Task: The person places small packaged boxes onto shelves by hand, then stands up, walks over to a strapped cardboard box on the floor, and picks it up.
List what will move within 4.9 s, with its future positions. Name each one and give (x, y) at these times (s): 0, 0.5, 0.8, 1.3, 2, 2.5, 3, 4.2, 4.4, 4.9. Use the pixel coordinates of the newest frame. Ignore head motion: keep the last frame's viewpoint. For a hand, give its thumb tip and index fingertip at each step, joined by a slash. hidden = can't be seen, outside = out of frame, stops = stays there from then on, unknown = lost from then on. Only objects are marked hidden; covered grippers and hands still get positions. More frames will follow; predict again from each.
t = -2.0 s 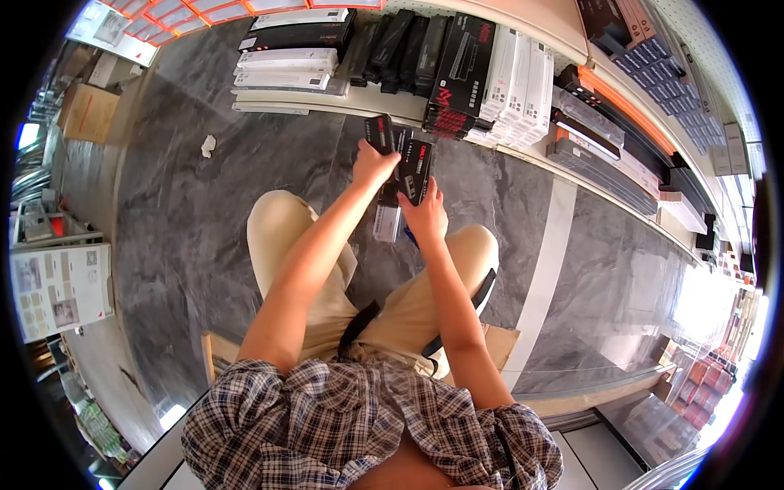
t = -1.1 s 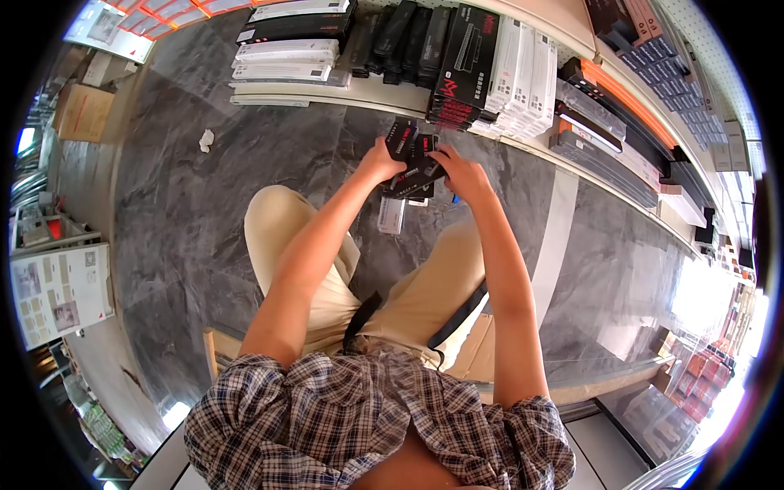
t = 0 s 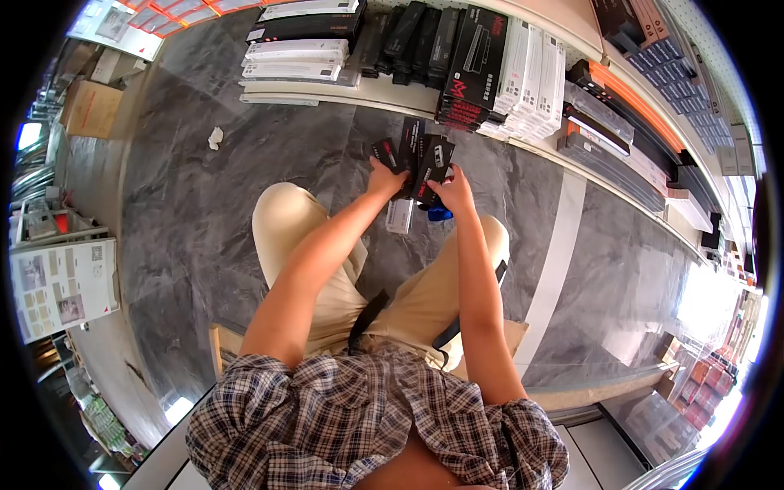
small black box with red logo: (388, 156) (403, 182) (400, 184) (399, 183) outside outside outside stops
small black box with red logo: (434, 169) (430, 175) (442, 162) (458, 156) outside outside outside outside stops
blue cloth: (439, 212) (442, 213) (444, 214) (448, 215) (507, 62) (518, 39) (517, 48) outside outside outside
left hand: (404, 172)/(367, 157) (395, 172)/(411, 154) (394, 177)/(408, 162) (378, 202)/(380, 170) outside outside (447, 22)/(459, 3) (370, 119)/(377, 113) (371, 123)/(377, 118) (372, 128)/(377, 125)
right hand: (427, 183)/(451, 163) (445, 173)/(423, 160) (456, 171)/(457, 150) (447, 174)/(471, 178) outside outside outside outside outside outside

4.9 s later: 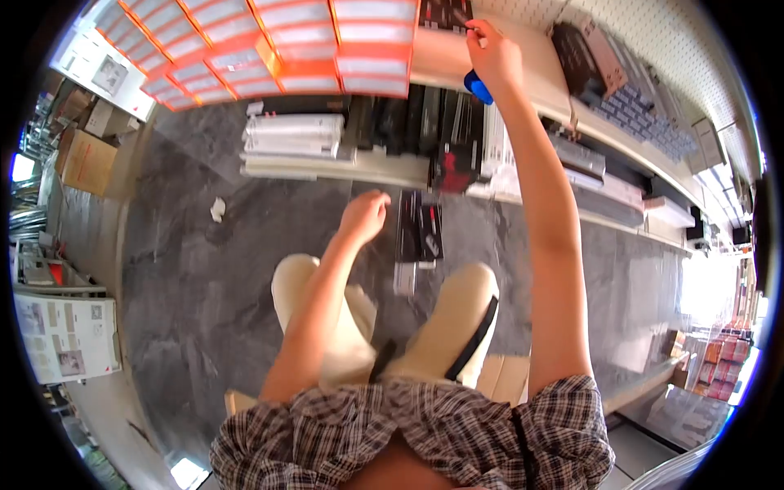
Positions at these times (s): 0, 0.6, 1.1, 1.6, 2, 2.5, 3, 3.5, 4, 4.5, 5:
small black box with red logo: (431, 232) (432, 229) (387, 201) (427, 185) (490, 63) (481, 12) outside outside (436, 3) stops
small black box with red logo: hidden hidden (434, 222) (488, 192) (560, 80) (517, 23) (468, 2) outside (466, 5) stops
blue cloth: (477, 86) (461, 277) (461, 281) (462, 289) (531, 239) (499, 114) (484, 77) (487, 69) (500, 84) (624, 76) (692, 312)
left hand: (382, 207)/(386, 204) (416, 234)/(428, 211) (393, 225)/(371, 217) (441, 232)/(408, 184) (516, 116)/(442, 81) (505, 43)/(466, 23) (465, 29)/(457, 12) (469, 24)/(452, 6) (483, 38)/(492, 26) (577, 94)/(550, 60) (539, 166)/(549, 157)
right hand: (470, 35)/(470, 27) (422, 253)/(446, 238) (417, 245)/(449, 232) (463, 236)/(497, 223) (527, 131)/(575, 146) (504, 50)/(535, 52) (457, 20)/(470, 11) (475, 24)/(471, 13) (508, 37)/(507, 36) (682, 29)/(654, 15) (710, 231)/(681, 233)

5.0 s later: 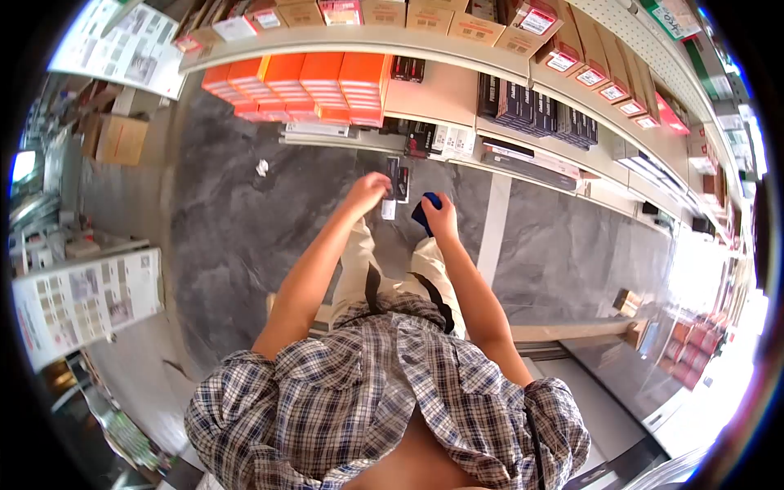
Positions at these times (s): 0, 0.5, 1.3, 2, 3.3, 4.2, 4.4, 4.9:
small black box with red logo: (403, 183) (403, 183) (403, 183) (401, 175) (409, 173) (406, 141) (413, 101) (401, 75)
small black box with red logo: hidden hidden hidden hidden hidden (416, 139) (430, 90) (418, 63)
blue cloth: (425, 213) (465, 248) (439, 215) hidden (414, 191) (444, 151) (448, 126) (453, 89)
left hand: (381, 186)/(389, 182) (390, 223)/(394, 214) (390, 204)/(391, 196) (388, 173)/(390, 164) (386, 181)/(391, 166) (408, 153)/(391, 143) (419, 111)/(403, 109) (409, 83)/(393, 85)
right hand: (423, 196)/(429, 196) (460, 231)/(457, 223) (432, 197)/(432, 192) (396, 180)/(408, 170) (405, 181)/(416, 170) (421, 150)/(421, 141) (422, 119)/(424, 111) (429, 82)/(427, 78)

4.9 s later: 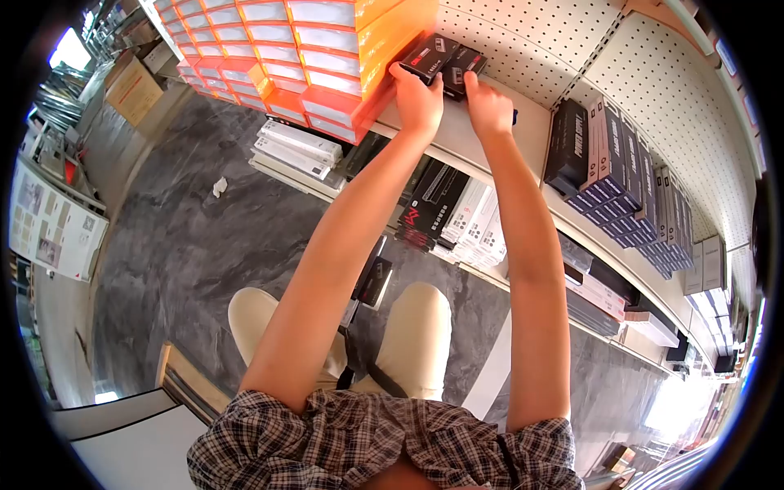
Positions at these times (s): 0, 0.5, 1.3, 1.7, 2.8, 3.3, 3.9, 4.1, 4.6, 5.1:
small black box with red logo: (462, 69) (458, 63) (477, 103) (479, 96) (459, 56) (459, 56) hidden hidden hidden hidden
blue cloth: (513, 118) hidden hidden hidden (468, 194) (454, 121) (403, 200) (389, 281) (377, 304) (374, 303)
left hand: (438, 73)/(406, 67) (434, 100)/(429, 78) (449, 125)/(456, 72) (457, 116)/(452, 84) (415, 122)/(427, 115) (384, 161)/(396, 151) (344, 209)/(352, 203) (339, 260)/(335, 249) (362, 290)/(345, 262) (363, 290)/(345, 260)
right hand: (473, 94)/(471, 84) (464, 104)/(468, 77) (521, 116)/(511, 96) (526, 115)/(522, 90) (486, 158)/(490, 137) (457, 91)/(452, 77) (429, 180)/(417, 176) (386, 254)/(380, 240) (369, 281)/(374, 283) (370, 281)/(376, 281)

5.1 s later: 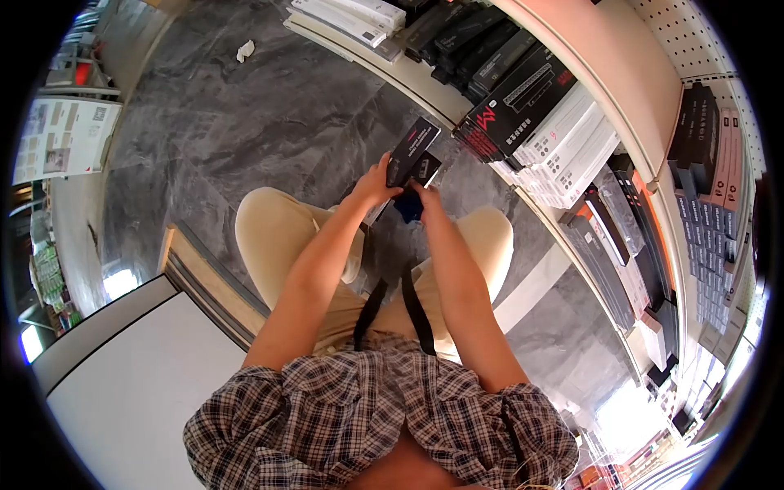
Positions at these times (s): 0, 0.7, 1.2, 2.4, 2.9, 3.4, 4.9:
small black box with red logo: (424, 170) (428, 171) (439, 193) hidden hidden hidden hidden
small black box with red logo: hidden hidden hidden (692, 125) (691, 97) hidden hidden
long dark box with white lettering: (412, 151) (413, 151) (414, 152) (428, 182) (428, 182) (428, 182) (398, 131)
blue cloth: (408, 205) (410, 206) (462, 234) (627, 196) (636, 168) (605, 37) (444, 207)
left hand: (400, 191)/(386, 150) (401, 192)/(386, 151) (392, 155)/(391, 112) outside outside outside (384, 169)/(372, 145)
right hand: (409, 179)/(415, 179) (414, 184)/(435, 186) (448, 204)/(452, 185) (671, 152)/(675, 167) (681, 119)/(680, 136) outside (446, 170)/(453, 147)

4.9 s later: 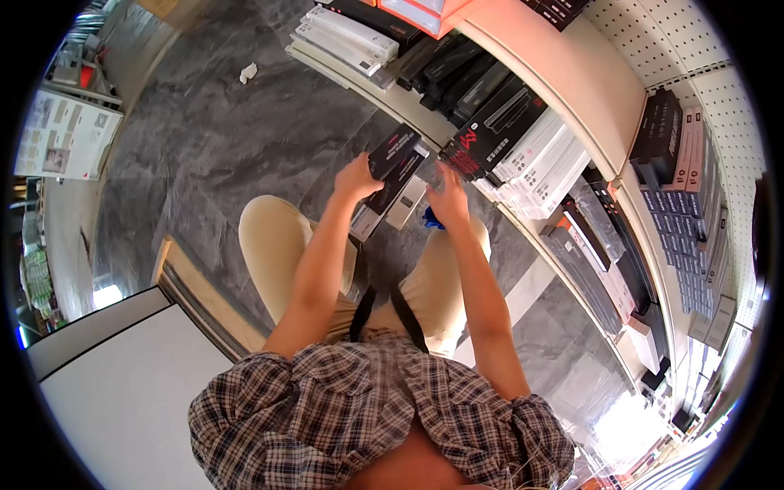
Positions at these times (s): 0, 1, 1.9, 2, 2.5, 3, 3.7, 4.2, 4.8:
long dark box with white lettering: (392, 151) (586, 35) stops
long dark box with white lettering: (394, 184) (394, 184) (397, 177) (399, 175) (393, 168) (379, 173) hidden hidden hidden
blue cloth: (432, 218) (564, 113) (535, 119) (452, 158) (420, 226) (402, 221) hidden hidden hidden
left hand: (379, 185)/(368, 164) (475, 129)/(492, 124) (382, 191)/(357, 168) (391, 202)/(367, 169) (388, 199)/(373, 170) (373, 208)/(355, 174) unknown
right hand: (433, 185)/(440, 165) (563, 54)/(588, 53) (557, 74)/(571, 70) (479, 125)/(480, 120) (426, 197)/(427, 190) (392, 193)/(423, 154) unknown

